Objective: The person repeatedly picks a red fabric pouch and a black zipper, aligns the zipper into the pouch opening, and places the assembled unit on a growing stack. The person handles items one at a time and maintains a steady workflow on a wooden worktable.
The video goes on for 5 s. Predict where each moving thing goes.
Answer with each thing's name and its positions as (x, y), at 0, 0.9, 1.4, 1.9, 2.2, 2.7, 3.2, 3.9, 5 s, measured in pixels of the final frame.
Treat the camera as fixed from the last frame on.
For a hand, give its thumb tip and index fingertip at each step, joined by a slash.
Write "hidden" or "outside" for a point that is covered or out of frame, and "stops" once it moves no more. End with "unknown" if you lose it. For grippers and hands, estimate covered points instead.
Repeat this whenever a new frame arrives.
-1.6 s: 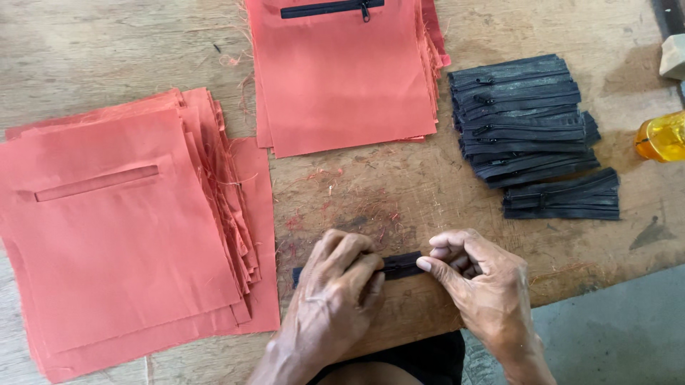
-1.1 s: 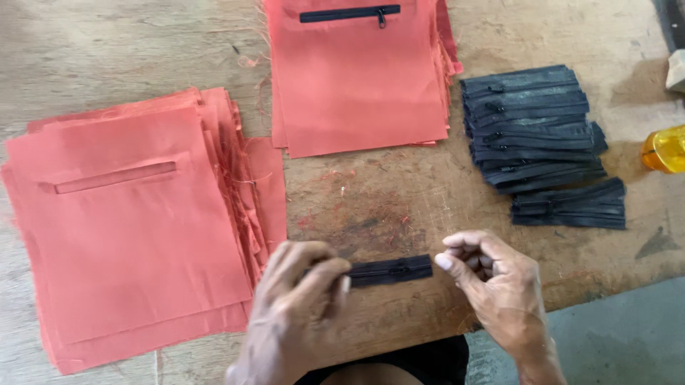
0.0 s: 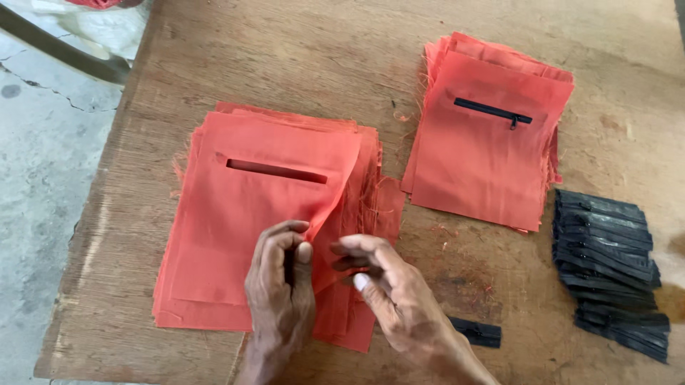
red fabric panel with slot: (262, 216) (445, 230) outside outside outside outside outside outside (444, 382)
left hand: (305, 242)/(301, 242) (320, 265)/(296, 242) outside/(366, 374) (385, 384)/(383, 352) (358, 370)/(371, 364) (361, 358)/(363, 351) (357, 353)/(360, 347) (371, 343)/(373, 335) (353, 341)/(344, 312)
right hand: (358, 278)/(345, 245) (498, 251)/(492, 219) (547, 380)/(550, 363) outside outside/(509, 370) (497, 375)/(506, 365) (497, 371)/(509, 363) stops

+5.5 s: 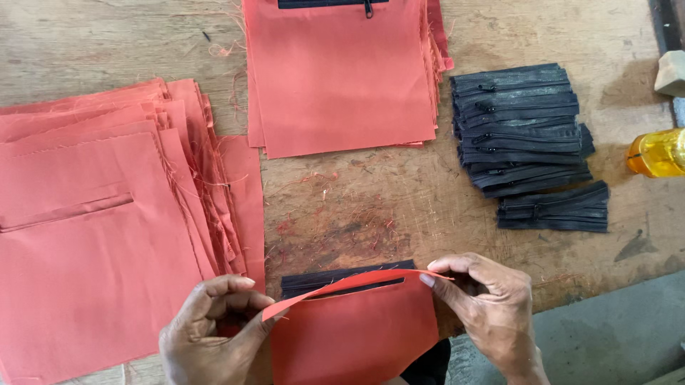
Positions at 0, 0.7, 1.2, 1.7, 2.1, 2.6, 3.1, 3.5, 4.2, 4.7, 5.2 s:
red fabric panel with slot: (354, 324) (354, 318) (355, 317) (351, 310) stops
left hand: (274, 309)/(247, 283) (276, 305)/(250, 281) (279, 306)/(268, 293) (284, 289)/(262, 252) (284, 289)/(260, 251) (286, 290)/(262, 248) (288, 286)/(259, 244) (288, 283)/(256, 246) (291, 281)/(269, 255) (293, 296)/(302, 277) (350, 302)/(365, 276)
right hand: (429, 278)/(434, 266) (426, 273)/(433, 264) (421, 281)/(442, 256) (419, 285)/(419, 272) (416, 287)/(411, 272) (398, 286)/(396, 272) (375, 287)/(370, 272) (376, 286)/(372, 271) (375, 286)/(373, 270) (375, 290)/(369, 273) (391, 288)/(383, 270)

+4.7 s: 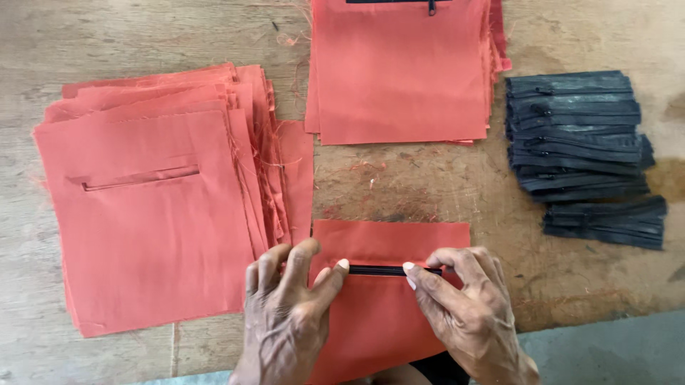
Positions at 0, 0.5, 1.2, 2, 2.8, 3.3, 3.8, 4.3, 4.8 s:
black zipper: (390, 271) (390, 271) (390, 271) (390, 271) (390, 271) (390, 271) (386, 275) (401, 275) (414, 263)
red fabric panel with slot: (385, 298) (390, 299) (386, 297) (385, 299) (380, 300) (380, 299) (382, 301) (395, 304) (398, 304)
left hand: (332, 281)/(343, 263) (387, 293)/(405, 268) (343, 278)/(347, 260) (383, 289)/(393, 266) (333, 282)/(332, 266) (325, 292)/(337, 265) (376, 260)/(373, 248) (387, 261)/(387, 252) (401, 270)/(411, 255)
right hand: (413, 284)/(409, 266) (429, 284)/(423, 265) (427, 282)/(421, 265) (431, 291)/(427, 267) (443, 290)/(442, 267) (439, 292)/(439, 275) (453, 297)/(463, 254) (462, 283)/(480, 223) (441, 263)/(435, 245)

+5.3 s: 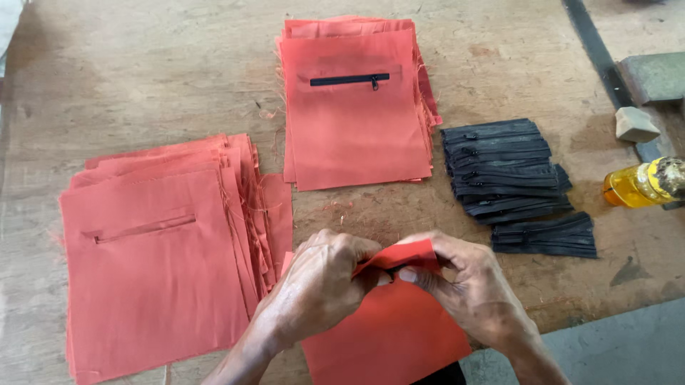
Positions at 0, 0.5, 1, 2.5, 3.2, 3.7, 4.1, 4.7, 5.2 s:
black zipper: (390, 273) (395, 260) (396, 245) (378, 113) (351, 65) stops
red fabric panel with slot: (383, 315) (401, 302) (406, 283) (379, 152) (353, 102) stops
black zipper: (542, 229) (542, 229) (542, 229) (542, 229) (542, 229) (542, 229) (546, 235) (538, 249) (500, 259)
small bunch of black zippers: (544, 245) (544, 245) (544, 245) (544, 245) (544, 245) (544, 245) (544, 245) (528, 272) (525, 262)
left hand: (385, 273)/(388, 263) (371, 269)/(366, 264) (347, 246)/(345, 242) (342, 190)/(321, 148) (355, 199)/(340, 166) (386, 244)/(402, 231) (475, 252)/(506, 227) (487, 281)/(510, 252) (502, 259)/(503, 257)
right hand: (405, 274)/(395, 257) (432, 251)/(428, 243) (458, 236)/(458, 226) (443, 120)/(446, 104) (369, 104)/(366, 69) (441, 262)/(439, 241) (531, 254)/(532, 229) (550, 255)/(557, 247) (506, 289)/(523, 261)

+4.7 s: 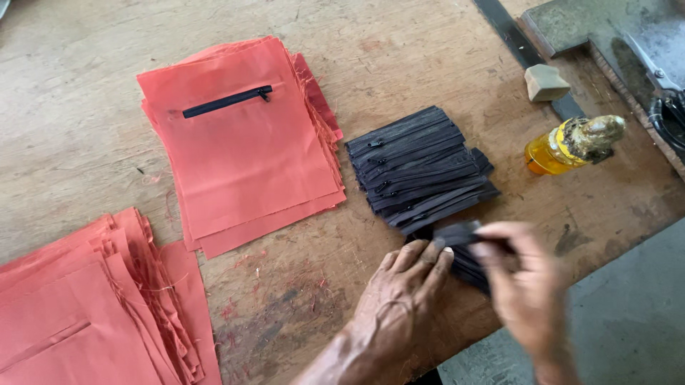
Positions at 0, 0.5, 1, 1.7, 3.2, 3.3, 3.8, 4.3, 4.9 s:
black zipper: (471, 241) (419, 276) (334, 359) (323, 341) (332, 338) (326, 340) stops
red fabric panel with slot: (59, 348) (59, 348) (59, 348) (59, 348) (59, 348) (59, 348) (67, 378) outside (219, 368)
left hand: (429, 287)/(445, 250) (416, 279)/(422, 273) (321, 364)/(326, 352) (334, 358)/(342, 331) (182, 359)/(165, 351) (162, 359)/(139, 353) (102, 370)/(102, 371) outside outside
right hand: (481, 245)/(487, 235) (433, 304)/(450, 265) (371, 342)/(376, 344) (368, 326)/(387, 316) (368, 326)/(372, 306) (341, 337)/(339, 318) (205, 376)/(154, 374) outside/(92, 366) (258, 364)/(247, 327)

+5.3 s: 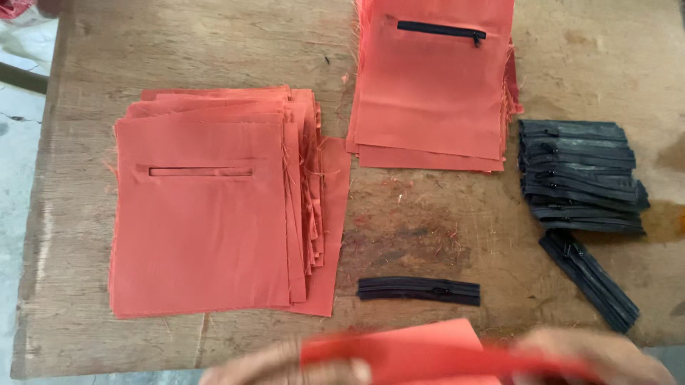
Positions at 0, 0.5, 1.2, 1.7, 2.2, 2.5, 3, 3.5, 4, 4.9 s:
red fabric panel with slot: (417, 361) (416, 379) (414, 359) (412, 357) (412, 353) (412, 351) (413, 350) (413, 348) (411, 347) (411, 339)
left hand: (347, 364)/(348, 332) (355, 359)/(363, 346) (337, 328)/(346, 321) (333, 324)/(340, 313) (348, 316)/(343, 306) (346, 316)/(349, 309) (349, 315)/(352, 309) (334, 323)/(349, 307) (341, 319)/(345, 305) (340, 305)/(336, 292)
right hand: (511, 345)/(507, 318) (489, 371)/(489, 346) (485, 333)/(492, 319) (486, 330)/(491, 317) (487, 329)/(492, 315) (485, 329)/(492, 315) (485, 326)/(493, 314) (482, 331)/(492, 318) (481, 332)/(489, 317) (483, 314)/(489, 302)

